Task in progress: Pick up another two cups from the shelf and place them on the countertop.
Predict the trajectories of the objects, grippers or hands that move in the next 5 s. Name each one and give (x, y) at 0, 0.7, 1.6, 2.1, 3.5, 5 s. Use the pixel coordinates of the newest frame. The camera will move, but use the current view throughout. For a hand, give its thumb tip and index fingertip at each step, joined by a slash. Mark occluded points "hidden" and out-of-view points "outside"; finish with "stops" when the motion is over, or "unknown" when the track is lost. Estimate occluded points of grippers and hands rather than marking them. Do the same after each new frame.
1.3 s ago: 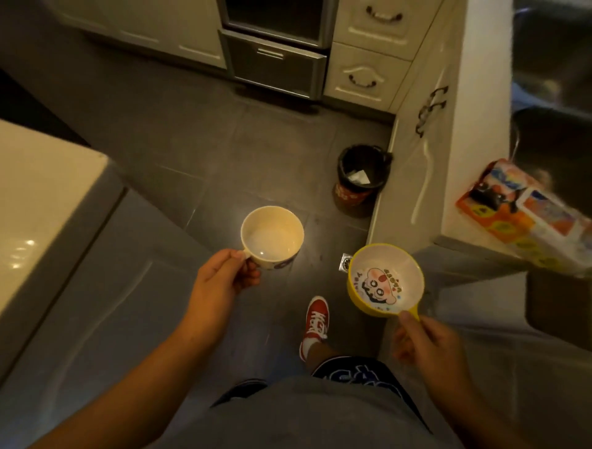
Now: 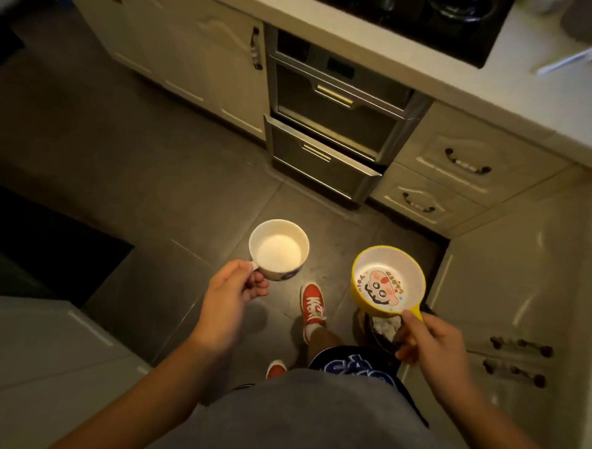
white ceramic cup with handle: (278, 249) (155, 166) (101, 7) (20, 8) outside outside
yellow cartoon cup with handle: (388, 281) (223, 110) (183, 1) outside outside outside
left hand: (247, 264)/(261, 275) (132, 187)/(149, 180) (79, 14)/(93, 5) (3, 18)/(9, 1) outside outside
right hand: (403, 312)/(398, 336) (245, 121)/(252, 137) (198, 5)/(203, 18) outside outside outside

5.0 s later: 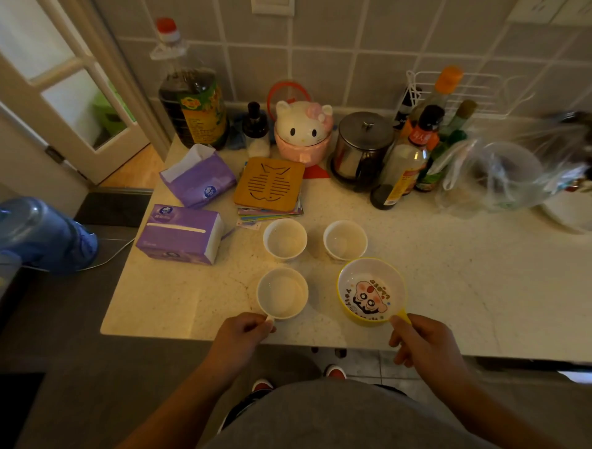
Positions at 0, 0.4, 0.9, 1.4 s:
yellow cartoon cup with handle: (371, 291) (364, 303) (354, 297) (351, 300)
left hand: (271, 319)/(277, 328) (272, 317)/(272, 321) (261, 336)/(239, 294) (261, 338)/(239, 295)
right hand: (394, 317)/(387, 334) (387, 330)/(382, 347) (369, 326)/(364, 346) (365, 330)/(360, 351)

